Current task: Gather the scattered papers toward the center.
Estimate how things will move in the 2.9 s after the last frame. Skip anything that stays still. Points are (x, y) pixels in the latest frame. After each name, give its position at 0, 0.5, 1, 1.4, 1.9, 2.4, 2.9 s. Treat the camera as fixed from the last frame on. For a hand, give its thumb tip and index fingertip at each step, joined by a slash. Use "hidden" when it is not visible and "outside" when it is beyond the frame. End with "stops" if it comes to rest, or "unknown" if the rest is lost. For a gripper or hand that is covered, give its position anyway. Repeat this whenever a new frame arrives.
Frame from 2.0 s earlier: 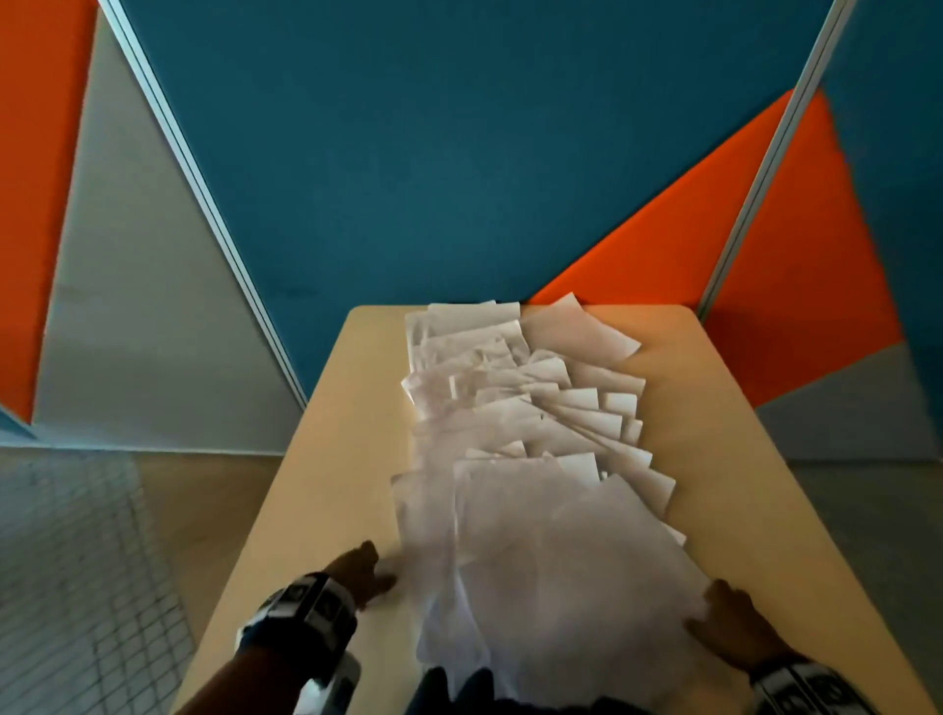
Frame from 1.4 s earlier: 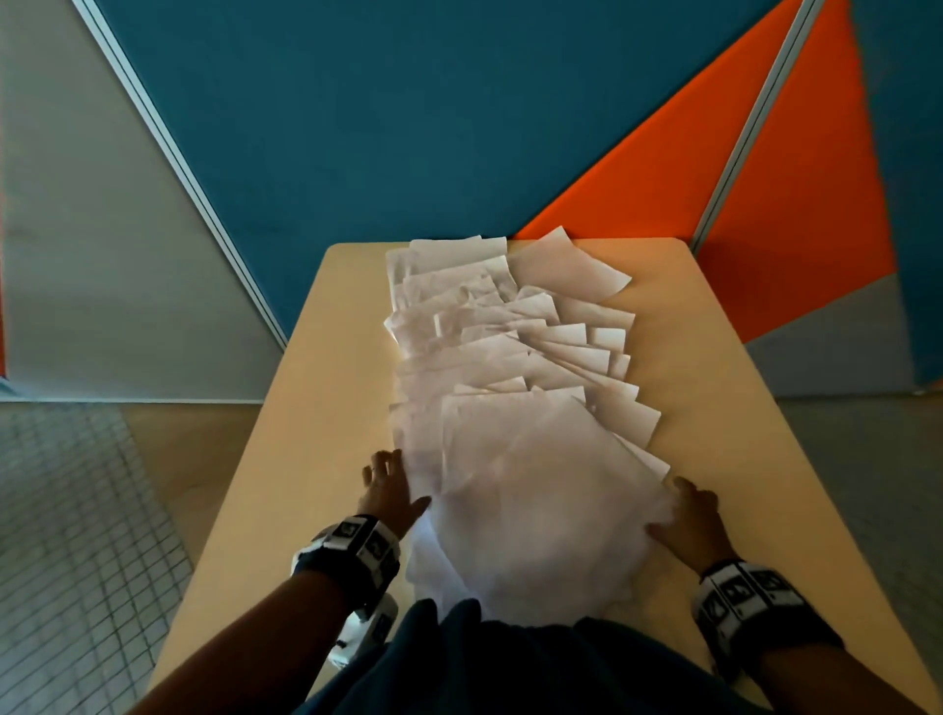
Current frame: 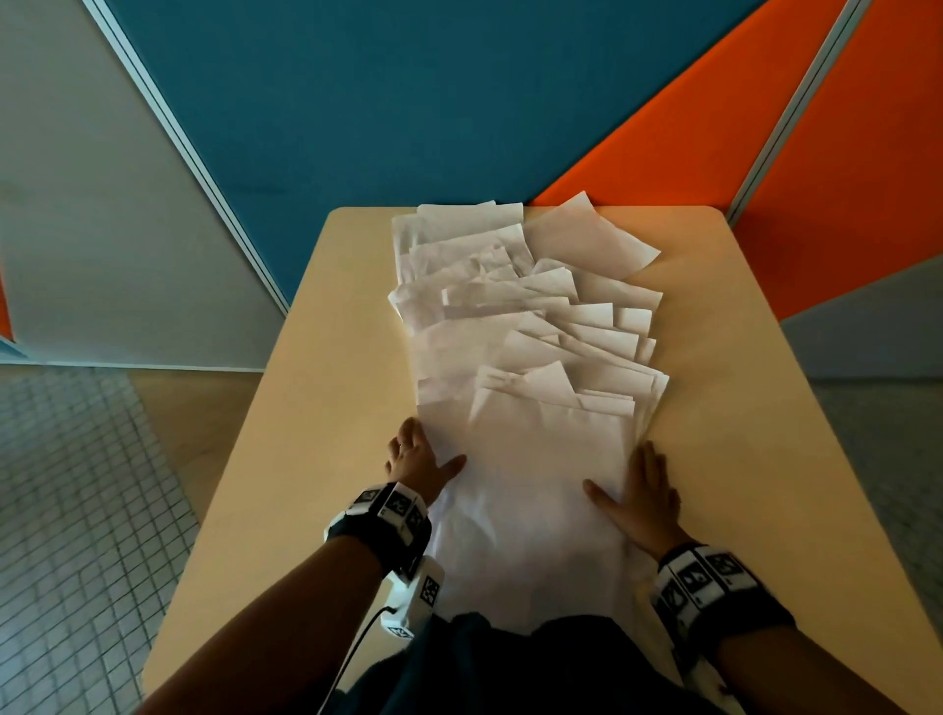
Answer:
left hand: (464, 454)/(414, 418) (465, 495)/(434, 476) (447, 523)/(429, 500) (437, 550)/(432, 521) (413, 566)/(411, 585) (433, 477)/(402, 451) (446, 419)/(403, 406)
right hand: (583, 481)/(642, 443) (600, 517)/(625, 486) (607, 545)/(616, 514) (623, 565)/(616, 533) (615, 563)/(611, 571) (619, 501)/(629, 503) (618, 443)/(646, 450)

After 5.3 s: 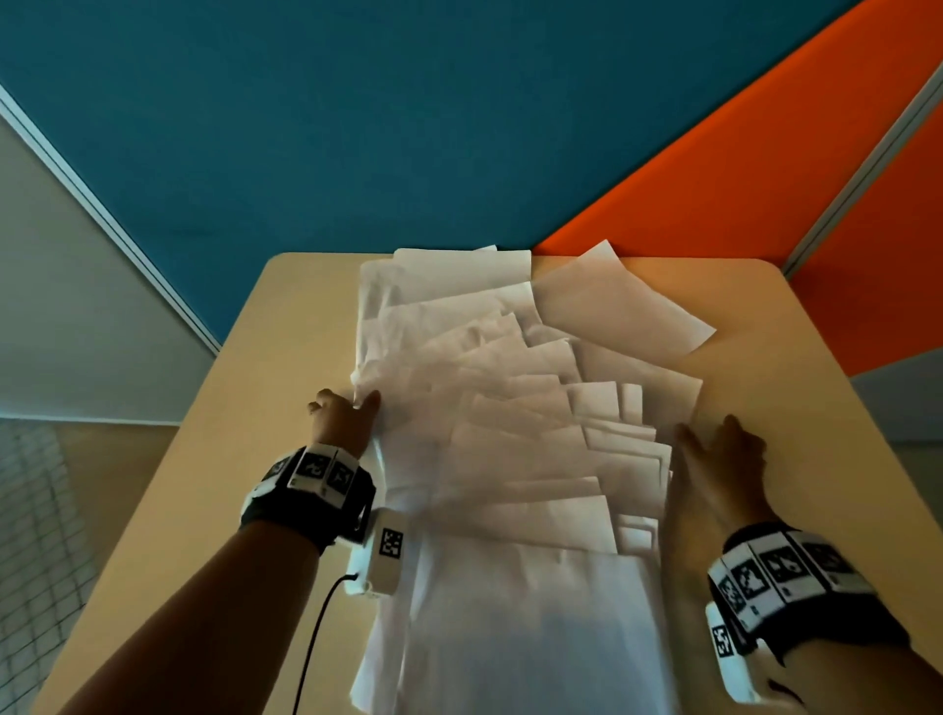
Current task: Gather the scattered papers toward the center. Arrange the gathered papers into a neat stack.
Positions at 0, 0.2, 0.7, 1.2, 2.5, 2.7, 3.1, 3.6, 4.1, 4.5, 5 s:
pile of white paper sheets: (516, 472) (518, 467) (525, 478) (521, 505) (518, 532) (501, 539) (512, 565) (510, 565) (512, 527) (520, 489) (523, 438)
left hand: (376, 395)/(342, 405) (386, 380)/(371, 390) (411, 397)/(419, 418) (394, 487)/(393, 493) (414, 559)/(391, 534) (395, 573)/(379, 549) (416, 675)/(386, 628) (409, 670)/(366, 620) (427, 534)/(378, 516) (443, 462)/(386, 463) (424, 382)/(398, 383)
right hand: (675, 429)/(719, 429) (634, 415)/(664, 411) (618, 432)/(637, 402) (658, 510)/(666, 493) (608, 585)/(648, 544) (620, 603)/(639, 568) (603, 700)/(654, 649) outside/(660, 702) (609, 584)/(663, 561) (605, 479)/(643, 479) (618, 387)/(629, 395)

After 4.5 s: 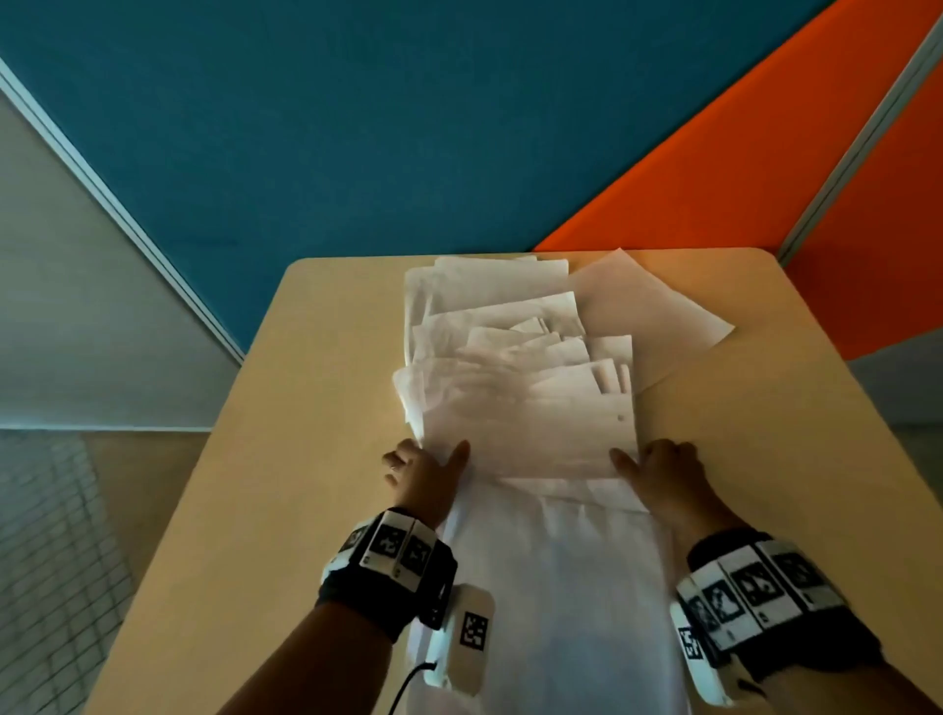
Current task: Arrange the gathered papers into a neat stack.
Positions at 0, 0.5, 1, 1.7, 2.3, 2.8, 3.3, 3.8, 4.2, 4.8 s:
pile of white paper sheets: (533, 464) (535, 420) (529, 414) (534, 414) (534, 425) (533, 455) (534, 501) (536, 558) (549, 555) (539, 492)
left hand: (461, 441)/(408, 446) (440, 371)/(415, 374) (446, 368)/(446, 362) (445, 366)/(440, 362) (439, 370)/(425, 362) (428, 406)/(418, 425) (424, 475)/(433, 491) (415, 703)/(392, 619) outside/(460, 618) outside/(470, 573)
right hand: (612, 453)/(648, 453) (622, 369)/(633, 377) (615, 368)/(664, 368) (659, 358)/(652, 367) (630, 388)/(626, 406) (644, 407)/(642, 455) (655, 524)/(669, 522) outside/(668, 659) outside/(664, 621) outside/(612, 621)

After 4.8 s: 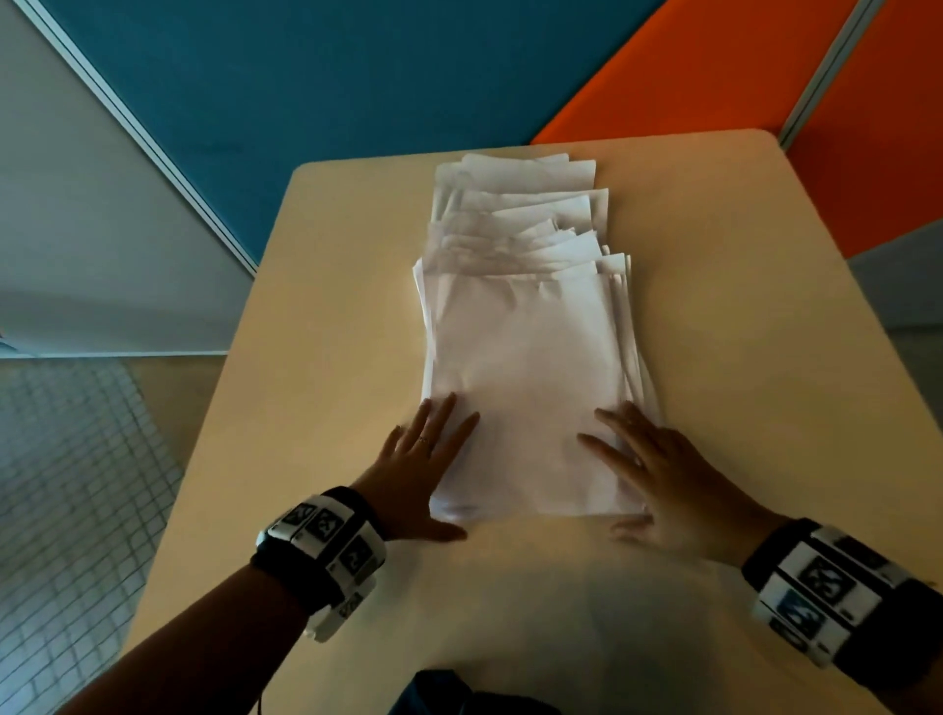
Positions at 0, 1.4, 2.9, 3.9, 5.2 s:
pile of white paper sheets: (528, 342) (531, 319) (535, 383) (527, 361) (538, 372)
left hand: (470, 534)/(469, 408) (457, 316)/(442, 310) (458, 554)/(486, 437) (465, 474)/(476, 443) (460, 532)/(468, 445)
right hand: (605, 536)/(590, 447) (583, 315)/(606, 317) (607, 312)/(632, 312) (605, 281)/(607, 286) (620, 260)/(613, 267)

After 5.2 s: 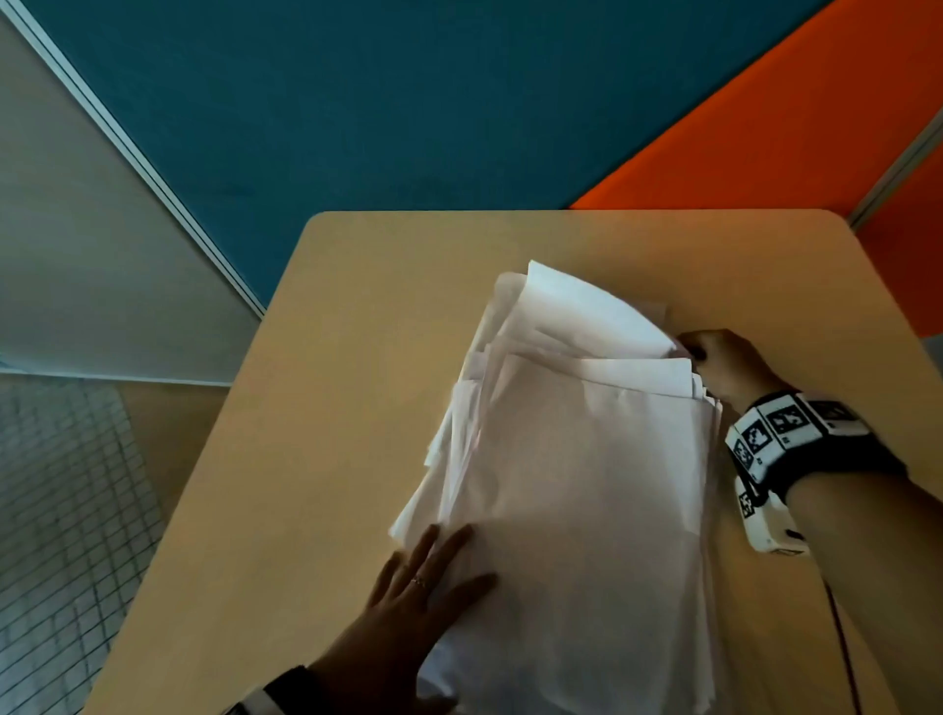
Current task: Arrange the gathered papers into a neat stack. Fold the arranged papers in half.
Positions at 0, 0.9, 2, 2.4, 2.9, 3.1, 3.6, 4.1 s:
pile of white paper sheets: (575, 494) (568, 504) (558, 550) (548, 560) (547, 567) (555, 560) (563, 621) (703, 611)
left hand: outside/(485, 585) (507, 602)/(529, 585) (476, 494)/(401, 485) (446, 528)/(397, 518) (423, 517)/(364, 507) (459, 498)/(420, 488) (454, 579)/(432, 545) (409, 587)/(357, 535)
right hand: (675, 357)/(664, 362) (588, 345)/(578, 352) (627, 539)/(676, 535) (633, 588)/(668, 597) (659, 560)/(701, 558) (639, 521)/(682, 517) (653, 595)/(647, 559) outside

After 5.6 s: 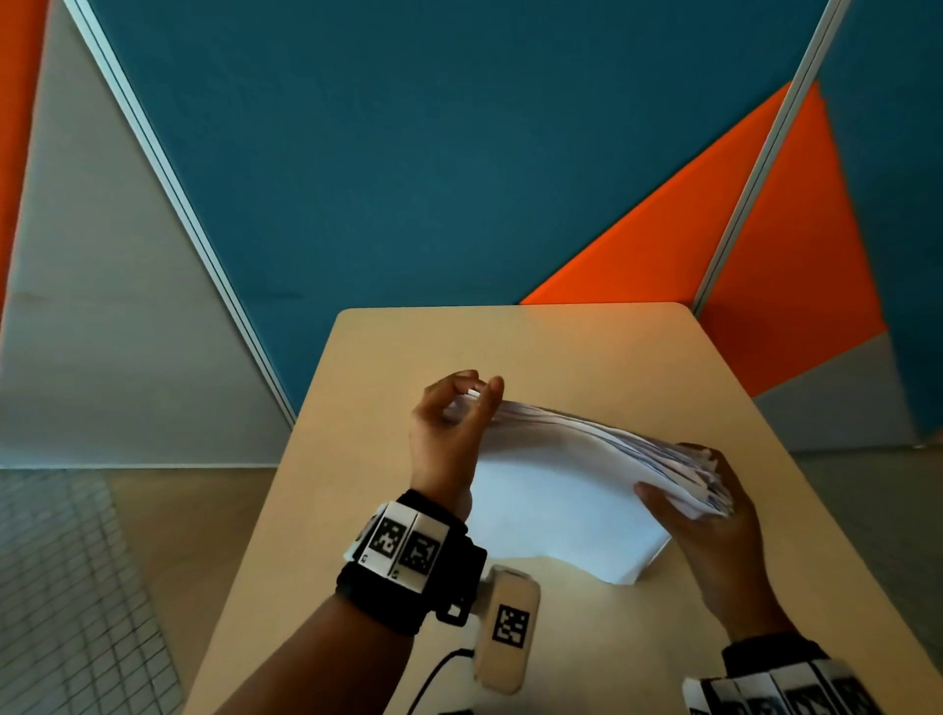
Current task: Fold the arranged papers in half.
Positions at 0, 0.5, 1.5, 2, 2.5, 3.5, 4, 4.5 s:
pile of white paper sheets: (575, 486) (577, 484) (581, 482) (577, 493) (573, 490) (573, 492) (578, 459) (585, 483)
left hand: (500, 384)/(494, 401) (515, 459)/(480, 379) (532, 451)/(516, 408) (527, 446)/(509, 418) (526, 451)/(488, 401) (501, 483)/(490, 464) (501, 461)/(480, 443) (525, 474)/(527, 427)
right hand: (636, 492)/(660, 456) (650, 499)/(689, 437) (648, 479)/(643, 425) (644, 489)/(655, 449) (635, 494)/(657, 432) (629, 520)/(622, 494) (635, 469)/(632, 456) (642, 491)/(645, 463)

